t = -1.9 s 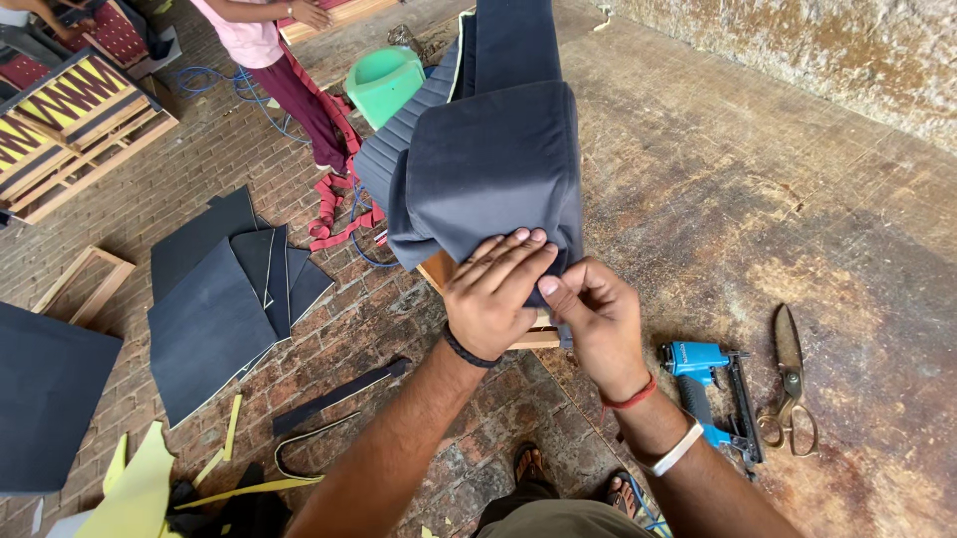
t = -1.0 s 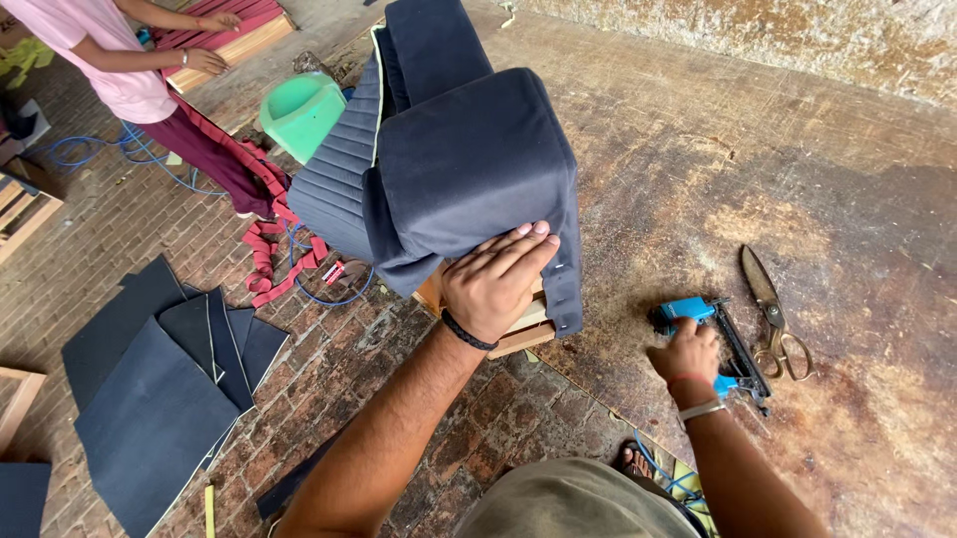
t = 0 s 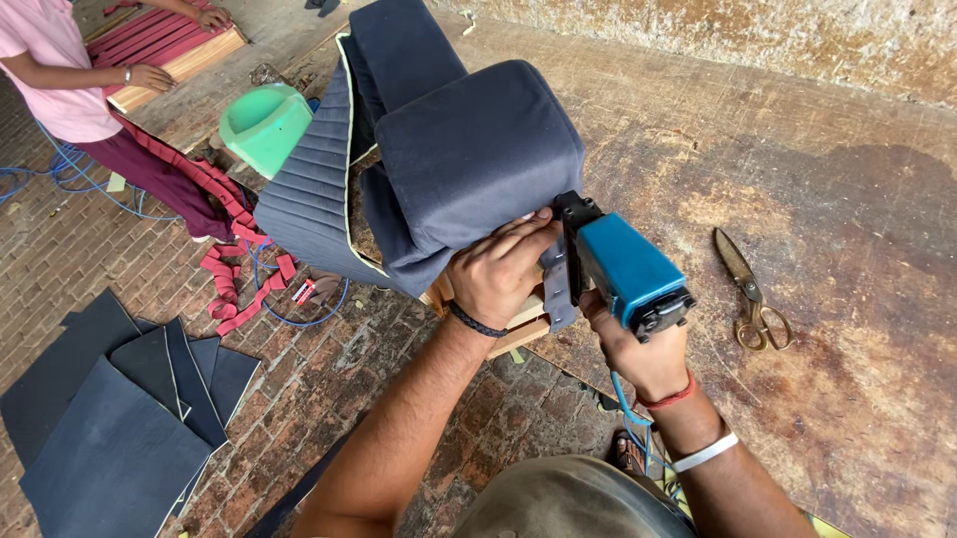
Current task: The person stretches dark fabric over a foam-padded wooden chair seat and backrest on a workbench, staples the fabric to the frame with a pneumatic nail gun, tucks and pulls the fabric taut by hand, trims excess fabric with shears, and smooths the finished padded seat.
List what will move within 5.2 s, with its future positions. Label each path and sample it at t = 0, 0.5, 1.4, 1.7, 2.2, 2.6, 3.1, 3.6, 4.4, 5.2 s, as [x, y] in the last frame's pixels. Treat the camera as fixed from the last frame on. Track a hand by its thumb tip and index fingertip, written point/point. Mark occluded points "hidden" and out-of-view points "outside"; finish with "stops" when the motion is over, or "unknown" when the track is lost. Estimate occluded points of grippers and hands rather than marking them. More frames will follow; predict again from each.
wooden chair frame padded with dark fabric: [471, 164] [472, 163] [490, 172] [499, 164] [499, 164] [488, 163] [469, 179] [453, 188] [455, 155] [458, 140]
blue pneumatic staple gun: [616, 272] [590, 274] [590, 276] [508, 316] [523, 305] [575, 285] [662, 314] [674, 343] stops
large metal shears: [749, 293] [749, 293] [749, 293] [749, 293] [749, 293] [749, 293] [749, 293] [748, 280] [714, 241] [604, 172]
left hand: [527, 234]/[550, 224] [512, 238]/[533, 235] [480, 252]/[493, 244] [484, 256]/[497, 249] [485, 252]/[498, 243] [480, 253]/[489, 243] [507, 272]/[516, 275] [540, 255]/[537, 245] [543, 228]/[541, 233] [554, 220]/[539, 222]
right hand: [586, 301]/[594, 266] [564, 300]/[570, 268] [562, 305]/[570, 269] [494, 344]/[503, 339] [510, 333]/[519, 324] [546, 309]/[554, 288] [636, 322]/[652, 312] [723, 306]/[749, 297] [766, 270]/[763, 257] [687, 196]/[680, 173]

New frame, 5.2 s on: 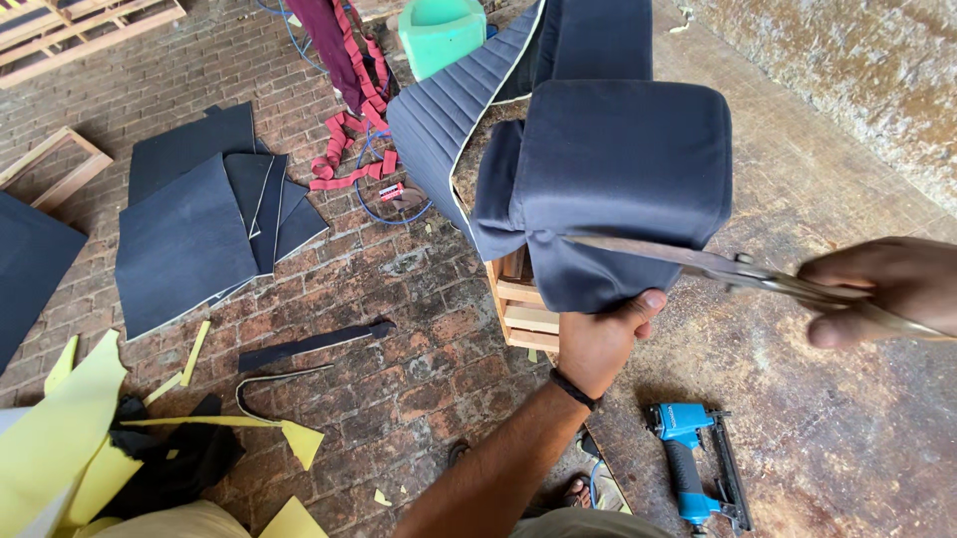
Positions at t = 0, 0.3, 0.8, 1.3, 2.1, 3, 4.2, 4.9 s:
wooden chair frame padded with dark fabric: [613, 164] [616, 171] [617, 176] [617, 176] [616, 174] [602, 203] [602, 203] [608, 208]
large metal shears: [740, 272] [740, 280] [664, 262] [695, 302] [655, 287] [573, 401] [802, 487] [802, 487]
small dark fabric offcut: hidden hidden [603, 298] [571, 363] [546, 426] stops
left hand: [657, 294]/[642, 287] [657, 310]/[646, 306] [635, 362]/[624, 342] [529, 388]/[523, 353] [499, 251]/[502, 268] [527, 372]/[529, 347] [687, 442]/[681, 423] [659, 297]/[650, 279]
right hand: [814, 347]/[822, 318] [808, 356]/[838, 339] [714, 315]/[737, 303] [763, 368]/[784, 354] [712, 353]/[739, 344] [562, 461]/[594, 466] [657, 477]/[696, 454] [678, 502]/[718, 427]

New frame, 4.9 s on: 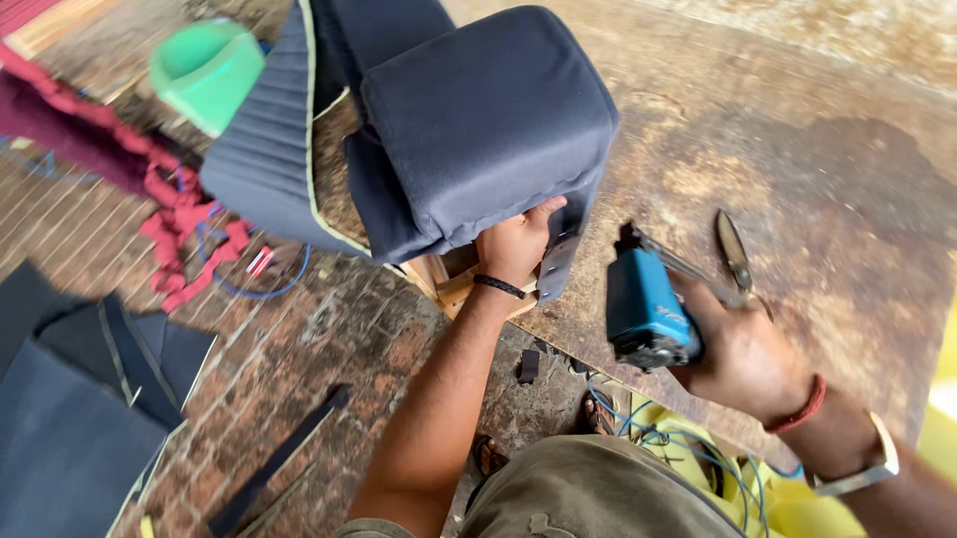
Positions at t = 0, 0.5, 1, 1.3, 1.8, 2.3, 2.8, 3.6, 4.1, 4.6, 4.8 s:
wooden chair frame padded with dark fabric: [478, 142] [494, 136] [500, 138] [496, 153] [488, 147] [480, 162] [472, 163] [445, 144] [445, 144] [445, 144] [447, 111]
blue pneumatic staple gun: [655, 303] [616, 271] [601, 307] [599, 348] [584, 315] [583, 352] [572, 330] [717, 350] [741, 334] stops
left hand: [562, 198]/[544, 189] [565, 197]/[557, 186] [530, 190]/[532, 188] [534, 195]/[527, 185] [529, 197]/[525, 192] [555, 209]/[551, 213] [546, 206]/[543, 203] [567, 255]/[562, 264] [603, 287]/[599, 288] [450, 272]/[443, 256] [376, 275]/[347, 237]
right hand: [674, 351]/[669, 272] [638, 312]/[632, 249] [613, 350]/[616, 282] [608, 383]/[600, 320] [601, 331]/[598, 306] [591, 368]/[584, 329] [585, 340]/[581, 324] [693, 363]/[720, 321] [657, 313]/[656, 300] [571, 166]/[570, 142] [482, 142]/[466, 102]

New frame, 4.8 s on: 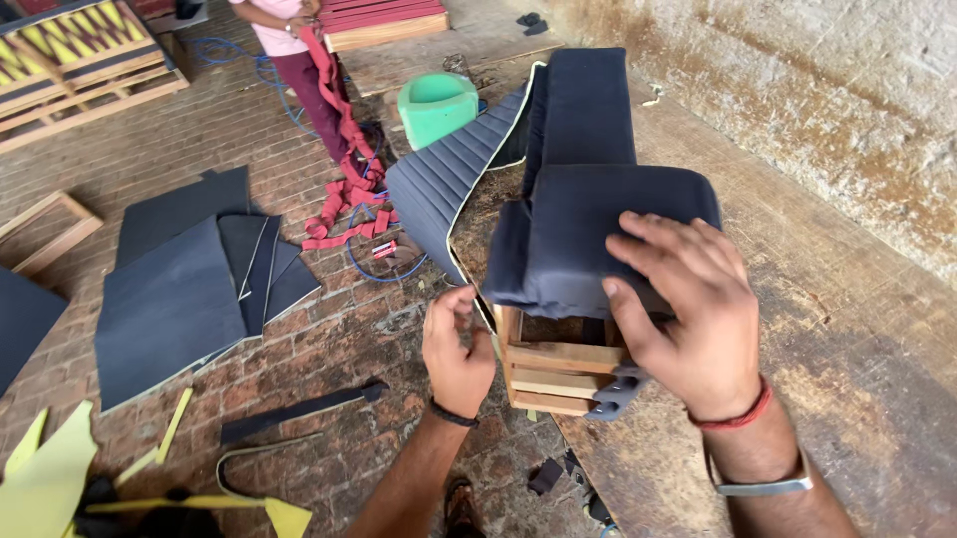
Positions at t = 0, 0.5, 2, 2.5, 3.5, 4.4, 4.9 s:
wooden chair frame padded with dark fabric: [598, 239] [611, 265] [579, 281] [554, 252] [554, 252] [592, 311] [593, 334]
dark quilted fabric panel: [446, 172] [446, 172] [446, 172] [489, 167] [509, 173] [566, 290] [577, 316]
left hand: [473, 329]/[470, 291] [551, 384]/[549, 306] [465, 272]/[455, 287] [482, 318]/[484, 272] [571, 256]/[614, 259] [450, 351]/[453, 351] [444, 375]/[450, 376]
right hand: [612, 284]/[615, 251] [672, 258]/[692, 246] [731, 454]/[747, 450] [495, 266]/[503, 254] [532, 332]/[553, 297] [681, 471]/[716, 467] outside

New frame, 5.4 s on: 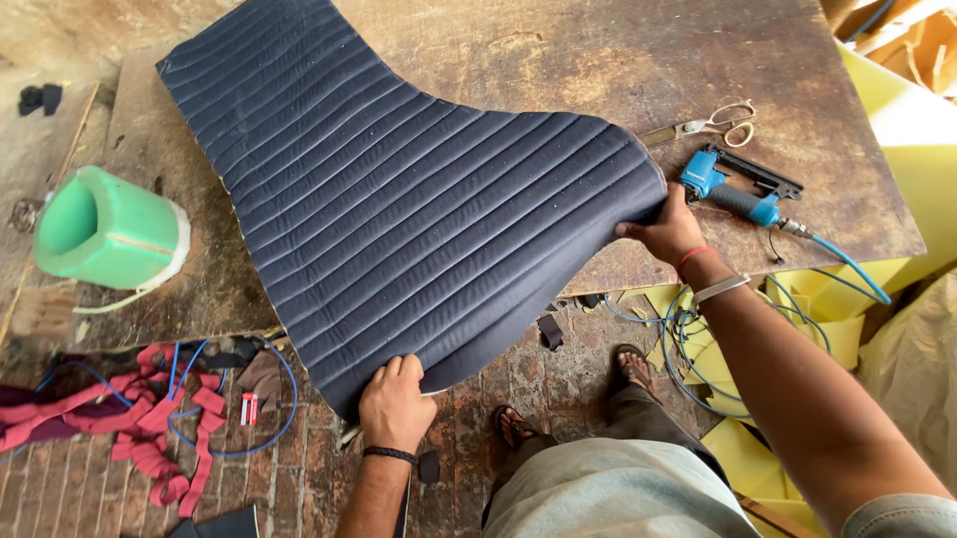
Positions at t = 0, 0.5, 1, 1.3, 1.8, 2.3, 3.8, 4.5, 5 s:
wooden chair frame padded with dark fabric: [411, 209] [433, 212] [434, 228] [431, 208] [419, 221] [428, 210] [445, 213] stops
blue pneumatic staple gun: [736, 185] [736, 185] [736, 185] [736, 185] [736, 185] [736, 185] [736, 185] [736, 185] [684, 166]
dark quilted fabric panel: [396, 202] [421, 213] [425, 223] [421, 206] [404, 225] [408, 208] [407, 209] [419, 220] [413, 212]
left hand: [412, 386]/[416, 375] [401, 375]/[398, 366] [397, 373]/[397, 361] [340, 342]/[333, 342] [301, 346]/[286, 366] [500, 230]/[479, 204] [548, 171]/[512, 147] [556, 191]/[515, 140] [556, 191]/[506, 144]
right hand: [608, 220]/[639, 191] [630, 138]/[622, 152] [593, 165]/[597, 175] [581, 165]/[598, 172] [597, 177]/[610, 187] [601, 202]/[613, 209] [530, 142]/[533, 155] [621, 181]/[615, 180] [686, 183]/[697, 155]

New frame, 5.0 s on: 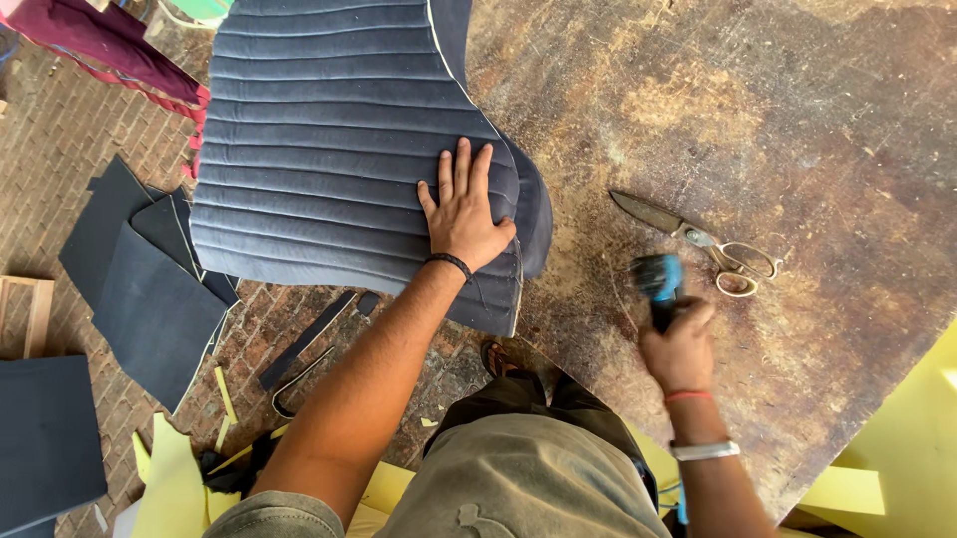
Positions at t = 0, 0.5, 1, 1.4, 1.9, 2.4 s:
blue pneumatic staple gun: [661, 296] [570, 228] [637, 300] [623, 309] [616, 314] [616, 314]
dark quilted fabric panel: [351, 149] [353, 153] [349, 157] [348, 168] [344, 173] [339, 175]
left hand: [504, 223]/[485, 143] [503, 229]/[489, 150] [508, 240]/[516, 187] [453, 286]/[479, 244] [457, 284]/[482, 265] [445, 303]/[470, 274]
right hand: [647, 312]/[689, 296] [556, 239]/[546, 232] [617, 312]/[622, 305] [591, 330]/[623, 279] [601, 305]/[616, 281] [727, 273]/[721, 236]

